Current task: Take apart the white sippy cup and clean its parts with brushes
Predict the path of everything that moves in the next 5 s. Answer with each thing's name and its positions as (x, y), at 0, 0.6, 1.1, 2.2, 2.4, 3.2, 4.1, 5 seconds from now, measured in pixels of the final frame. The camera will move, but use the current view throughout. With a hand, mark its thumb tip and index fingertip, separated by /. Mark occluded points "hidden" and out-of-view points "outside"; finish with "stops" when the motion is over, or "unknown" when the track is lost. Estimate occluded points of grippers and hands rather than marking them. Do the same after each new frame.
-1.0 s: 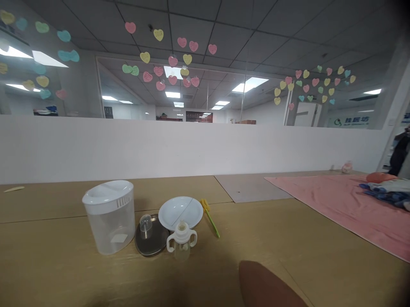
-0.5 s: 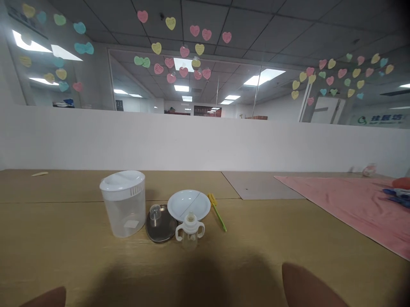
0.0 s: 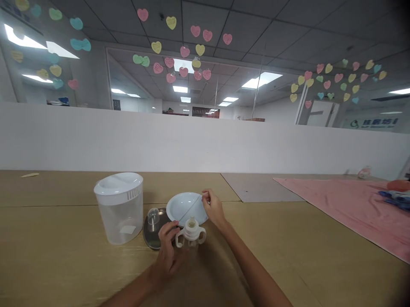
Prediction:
clear dome cap: (154, 218) (154, 218) hidden (187, 220) (191, 220) (190, 222) (192, 222) (198, 217)
left hand: (184, 246)/(178, 231) (179, 235)/(177, 218) (160, 221)/(160, 211) (184, 225)/(185, 212) (186, 229)/(189, 216) (185, 233)/(189, 218) (192, 242)/(188, 216) (196, 241)/(192, 217)
right hand: (204, 197)/(202, 194) (200, 224)/(196, 218) (194, 228)/(192, 223) (192, 231)/(193, 223) (194, 232)/(195, 219) (192, 233)/(194, 221) (191, 231)/(194, 219) (200, 209)/(200, 205)

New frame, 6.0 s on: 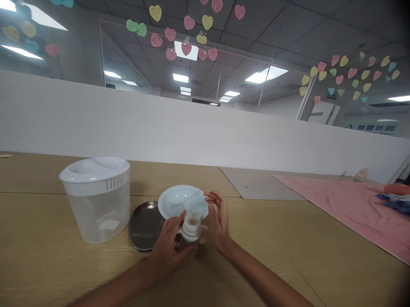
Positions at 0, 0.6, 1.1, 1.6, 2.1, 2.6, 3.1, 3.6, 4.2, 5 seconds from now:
white screw collar ring: (192, 224) (191, 228) (186, 238) (217, 184) (202, 197) (200, 197) (199, 198) (193, 203) (199, 202) (194, 202)
clear silicone nipple: (193, 218) (190, 231) (178, 251) (216, 189) (201, 197) (197, 202) (196, 206) (192, 205) (197, 204) (196, 202)
right hand: (210, 207)/(210, 194) (195, 226)/(189, 211) (180, 259)/(181, 229) (219, 189)/(216, 185) (205, 193)/(200, 195) (203, 196)/(200, 191) (200, 202)/(198, 194) (197, 202)/(195, 200) (202, 202)/(201, 199) (200, 198)/(194, 198)

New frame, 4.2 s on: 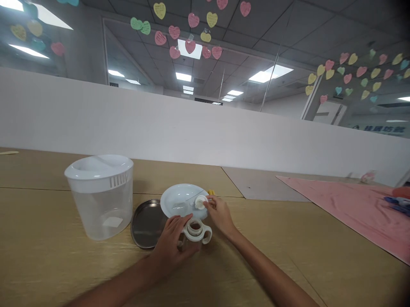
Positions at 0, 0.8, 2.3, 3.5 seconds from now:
white screw collar ring: (201, 202) (197, 202) (179, 243) (181, 228)
clear silicone nipple: (200, 204) (198, 201) (184, 241) (199, 211)
left hand: (197, 243)/(194, 216) (193, 244)/(188, 214) (184, 247)/(183, 224) (184, 233)/(183, 216)
right hand: (204, 201)/(203, 199) (202, 198)/(197, 198) (183, 242)/(180, 237) (203, 199)/(197, 210)

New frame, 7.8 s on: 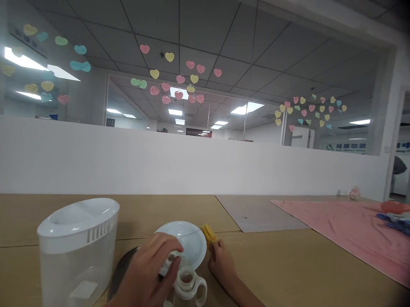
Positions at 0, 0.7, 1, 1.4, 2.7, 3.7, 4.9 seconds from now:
clear straw with white weight: hidden hidden hidden hidden (181, 246) (177, 232) (131, 278)
yellow sponge brush with green handle: (214, 241) (209, 237) (207, 239) (208, 240) (207, 241) (201, 243) (199, 242)
right hand: (216, 258)/(210, 252) (209, 244)/(213, 240) (207, 244)/(210, 241) (205, 244)/(208, 243) (205, 245)/(208, 244) (200, 255)/(196, 246) (198, 254)/(195, 251)

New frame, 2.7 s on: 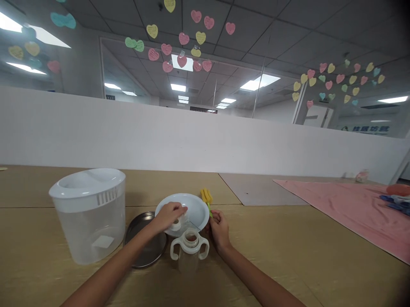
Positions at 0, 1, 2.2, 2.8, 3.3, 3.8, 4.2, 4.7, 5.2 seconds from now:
clear dome cap: (181, 215) (181, 215) (181, 215) (176, 197) (147, 225) (147, 225) (158, 232) (143, 225) (146, 228)
clear straw with white weight: (186, 213) (182, 201) (142, 235) (141, 239) (139, 243) stops
yellow sponge brush with green handle: (210, 211) (204, 212) (202, 210) (206, 203) (201, 211) (185, 221) (182, 229) (195, 209) (196, 210)
left hand: (188, 207)/(181, 216) (186, 195)/(184, 192) (153, 207)/(155, 210) (180, 204)/(178, 187) (152, 235)/(151, 217) (148, 232)/(148, 215) (153, 243)/(161, 228) (143, 229)/(146, 217) (147, 231)/(150, 218)
right hand: (208, 213)/(210, 213) (203, 221)/(199, 214) (202, 220)/(198, 217) (206, 214)/(203, 213) (206, 225)/(202, 217) (201, 227)/(194, 220) (199, 234)/(191, 225) (206, 219)/(202, 211) (205, 219)/(202, 213)

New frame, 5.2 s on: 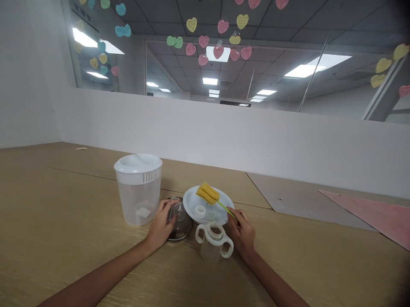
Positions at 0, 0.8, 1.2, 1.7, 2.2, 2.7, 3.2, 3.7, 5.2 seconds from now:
white screw collar ring: (201, 211) (201, 211) (201, 211) (201, 211) (201, 211) (196, 187) (175, 209) (180, 225) (179, 227)
clear silicone nipple: (211, 217) (208, 212) (202, 196) (177, 214) (180, 229) (180, 229) (180, 229) hidden hidden
yellow sponge brush with green handle: (222, 205) (229, 199) (227, 202) (221, 204) (221, 204) (224, 203) (222, 204) (221, 204) (235, 224)
left hand: (176, 213)/(179, 202) (210, 211)/(212, 211) (205, 201)/(209, 200) (178, 208)/(181, 206) (196, 203)/(197, 206) (200, 191)/(199, 191) (176, 210)/(176, 199) (180, 230)/(185, 220) (177, 220)/(174, 224)
right hand: (231, 216)/(227, 209) (234, 213)/(233, 211) (233, 214)/(232, 215) (232, 216)/(229, 215) (232, 216)/(229, 214) (233, 216)/(230, 213) (232, 217)/(229, 216) (231, 217)/(229, 215) (240, 203)/(235, 204)

